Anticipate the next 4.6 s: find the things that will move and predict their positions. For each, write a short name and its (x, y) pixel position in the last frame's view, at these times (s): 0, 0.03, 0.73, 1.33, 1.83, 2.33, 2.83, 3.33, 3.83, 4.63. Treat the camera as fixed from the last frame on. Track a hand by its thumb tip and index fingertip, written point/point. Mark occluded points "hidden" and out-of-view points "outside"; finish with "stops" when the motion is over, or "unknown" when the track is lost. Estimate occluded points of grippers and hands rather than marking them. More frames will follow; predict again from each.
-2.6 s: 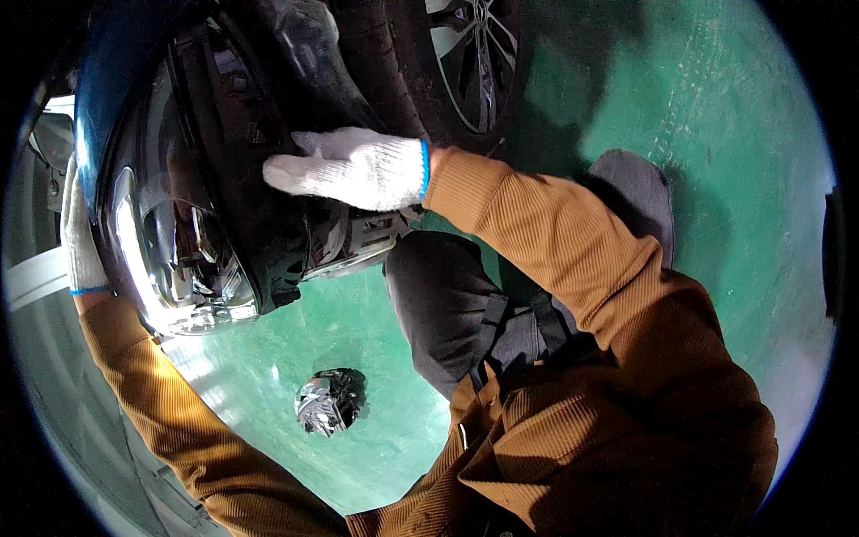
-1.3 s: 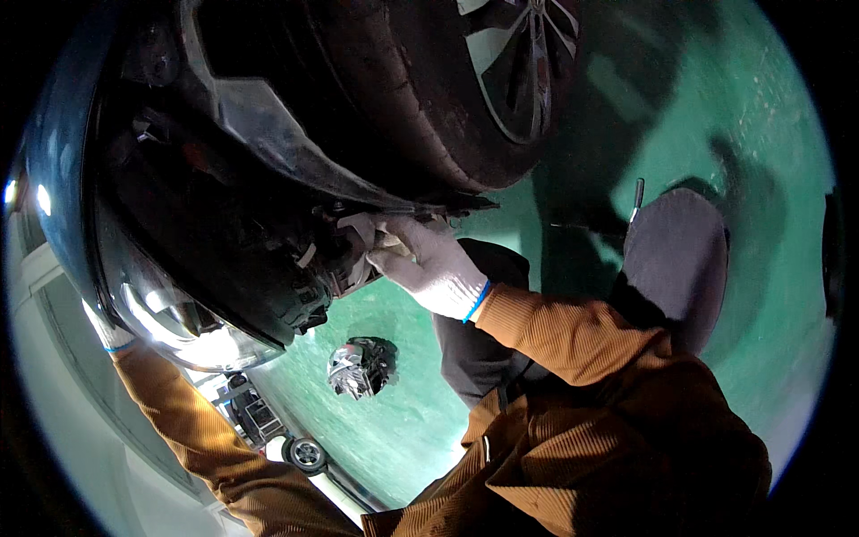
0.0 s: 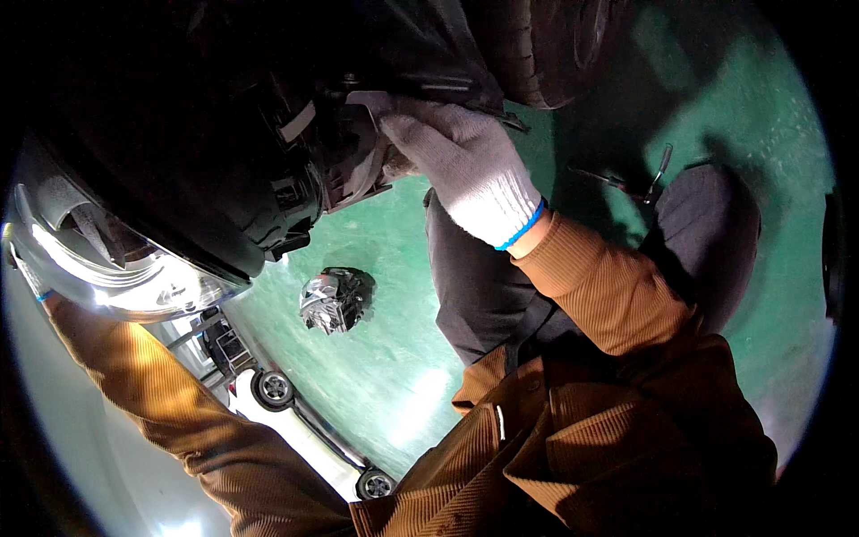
black headlight assembly with lit LED strip: (134, 235) (136, 237) (131, 259) (129, 256) (125, 238) (120, 235) (113, 245) (114, 241) (126, 222) (172, 169)
right hand: (395, 125)/(376, 122) (394, 126)/(376, 122) (395, 130)/(373, 138) (381, 140)/(368, 133) (387, 138)/(373, 135) (389, 135)/(370, 133) (372, 154)/(362, 137) (376, 152)/(365, 130) (378, 136)/(376, 141) (374, 190)/(356, 145)

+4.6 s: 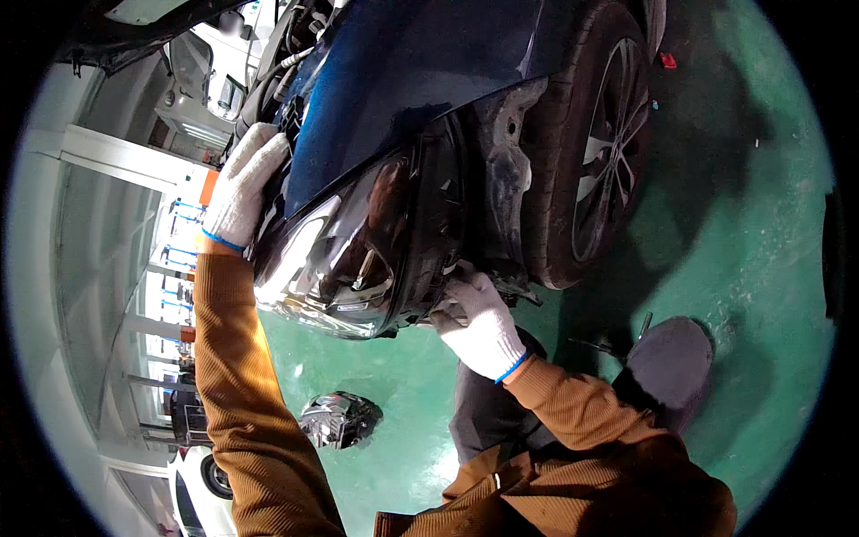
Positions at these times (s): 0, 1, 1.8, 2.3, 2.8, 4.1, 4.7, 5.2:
black headlight assembly with lit LED strip: (352, 248) (392, 230) (385, 238) (382, 238) (382, 241) (379, 238) (372, 239) (370, 237)
left hand: (280, 136)/(287, 145) (256, 180)/(259, 154) (266, 274)/(288, 264) (263, 275)/(287, 266) (259, 278)/(285, 267) (258, 282)/(281, 267) (256, 282)/(284, 273) (251, 285)/(281, 276)
right hand: (444, 317)/(442, 287) (469, 282)/(477, 266) (482, 264)/(485, 241) (477, 269)/(481, 245) (479, 269)/(480, 246) (465, 293)/(475, 271) (447, 302)/(470, 275) (436, 306)/(465, 274)

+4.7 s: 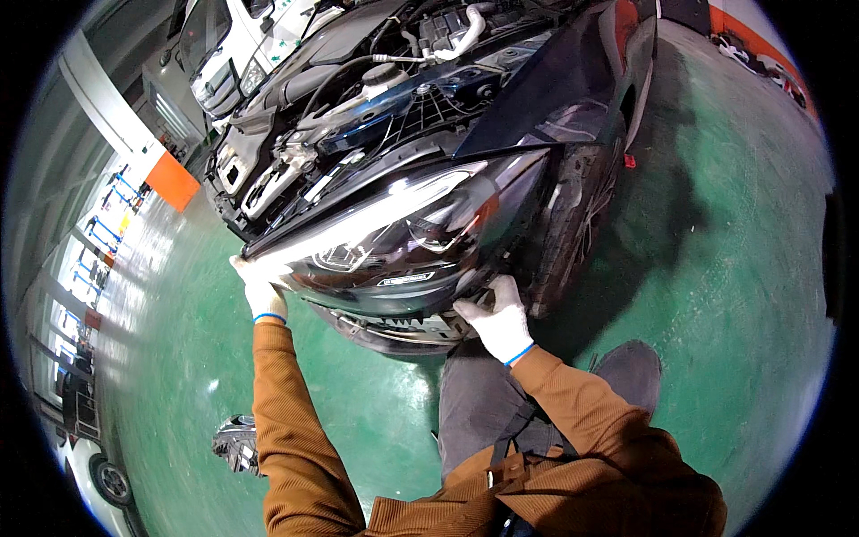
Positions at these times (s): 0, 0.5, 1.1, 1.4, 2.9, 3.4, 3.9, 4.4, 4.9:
black headlight assembly with lit LED strip: (389, 242) (389, 239) (388, 241) (390, 239) (367, 232) (379, 230) (380, 231) (415, 248) (453, 249)
left hand: (233, 260)/(266, 259) (228, 261)/(263, 262) (235, 260)/(236, 252) (228, 256)/(260, 257) (224, 256)/(215, 249) (246, 257)/(220, 251) (255, 261)/(226, 254) (256, 269)/(230, 256) (283, 277)/(287, 269)
right hand: (458, 307)/(480, 286) (451, 307)/(476, 285) (452, 307)/(477, 283) (458, 306)/(483, 286) (440, 306)/(468, 280) (448, 307)/(475, 283) (445, 306)/(473, 281) (478, 306)/(493, 286) (524, 315)/(527, 310)

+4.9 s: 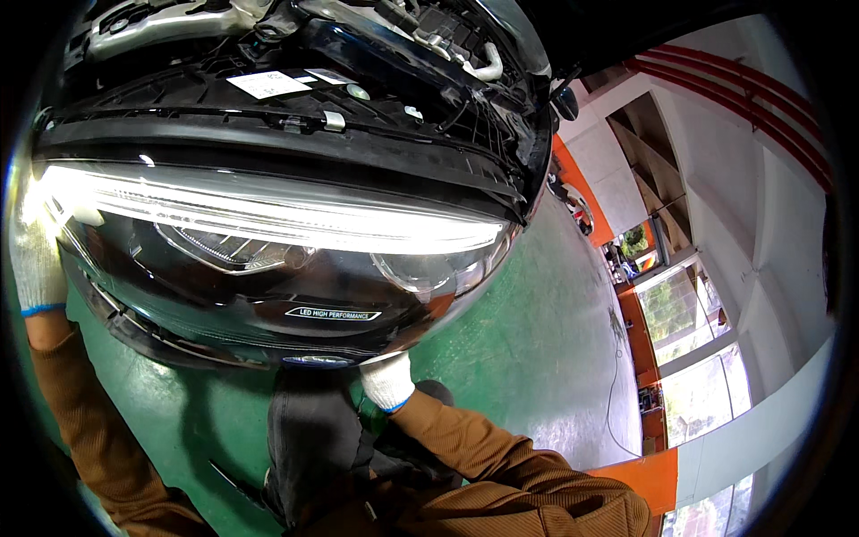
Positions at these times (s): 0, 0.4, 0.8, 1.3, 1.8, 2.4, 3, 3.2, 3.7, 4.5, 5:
black headlight assembly with lit LED strip: (302, 255) (305, 261) (297, 243) (380, 252) (247, 191) (208, 218) (202, 205) (239, 225) (225, 202) (341, 256) (317, 247)
left hand: (48, 201)/(55, 185) (31, 185)/(48, 170) unknown
right hand: (355, 348)/(359, 344) (338, 342)/(358, 316) (308, 339)/(331, 311) (306, 336)/(325, 311) (442, 361)/(431, 342) (416, 407)/(411, 401) (392, 420)/(381, 415) (423, 408)/(417, 405) (400, 422)/(394, 419) (378, 427)/(373, 424) (407, 409)/(407, 416)

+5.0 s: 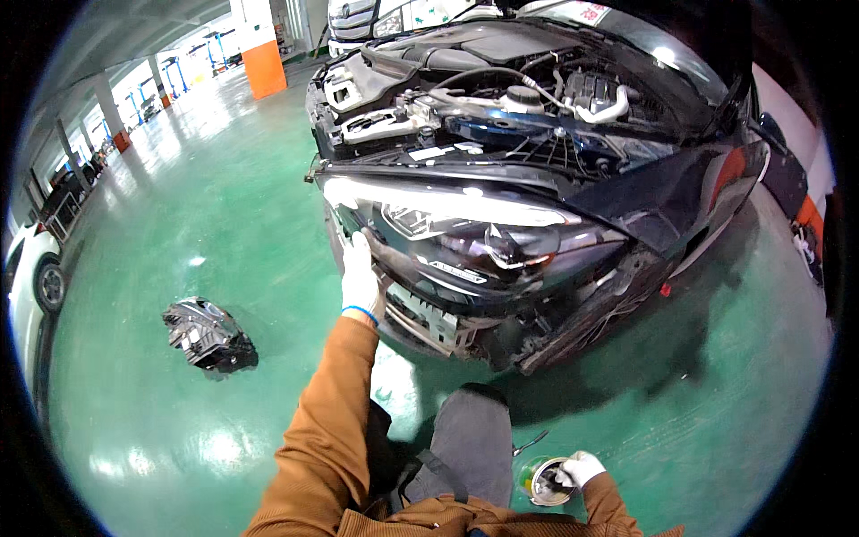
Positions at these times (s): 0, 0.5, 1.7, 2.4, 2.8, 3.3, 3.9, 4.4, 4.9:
black headlight assembly with lit LED strip: (463, 235) (456, 229) (445, 228) (439, 227) (446, 229) (447, 241) (447, 241) (447, 241) (402, 174)
small metal bolt: hidden hidden (443, 125) (438, 127) (438, 129) (445, 143) hidden hidden hidden
left hand: (353, 235)/(367, 232) (371, 237)/(392, 233) (358, 232)/(388, 224) (356, 235)/(373, 224) (364, 239)/(391, 230) (348, 309)/(387, 318) (205, 476)/(217, 507) (304, 276)/(316, 288) (341, 210)/(376, 220)
right hand: (563, 466)/(558, 473) (501, 103)/(495, 107) (448, 117)/(451, 116) (447, 120)/(445, 118) (449, 121)/(449, 120) (448, 139)/(452, 139) (453, 161)/(461, 166) (460, 146)/(466, 153) (437, 154)/(450, 187)

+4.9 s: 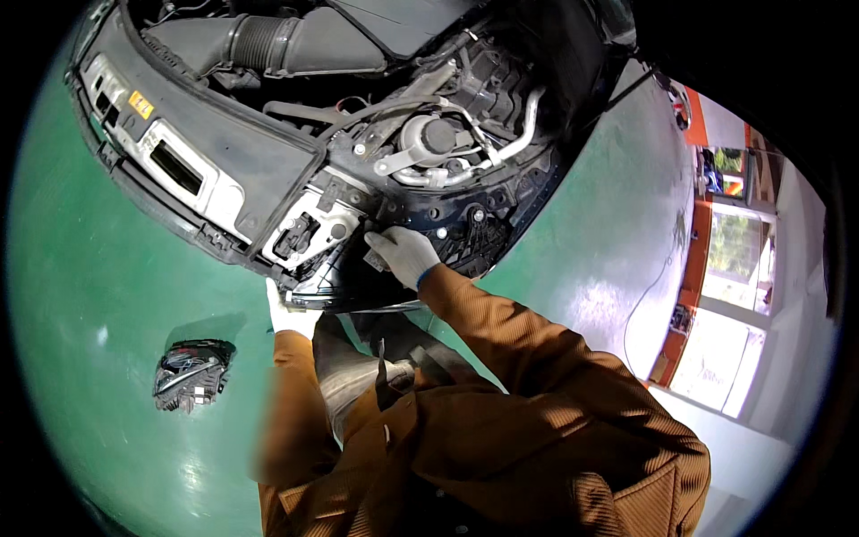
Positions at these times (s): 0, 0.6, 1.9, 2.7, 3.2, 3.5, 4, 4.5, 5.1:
small metal bolt: hidden hidden (392, 230) (381, 225) (374, 226) (378, 227) (384, 229) (390, 231) hidden
left hand: (272, 273)/(300, 256) (288, 276)/(302, 268) (301, 273)/(307, 269) (284, 293)/(301, 279) (330, 319)/(349, 313) (332, 324)/(352, 315) (333, 324)/(352, 314) (331, 320)/(349, 314) (284, 282)/(293, 267)
right hand: (371, 238)/(383, 246) (378, 234)/(388, 248) (394, 227)/(396, 241) (388, 231)/(393, 227) (381, 230)/(383, 219) (381, 230)/(385, 219) (377, 231)/(379, 218) (395, 239)/(398, 225) (393, 237)/(406, 219)

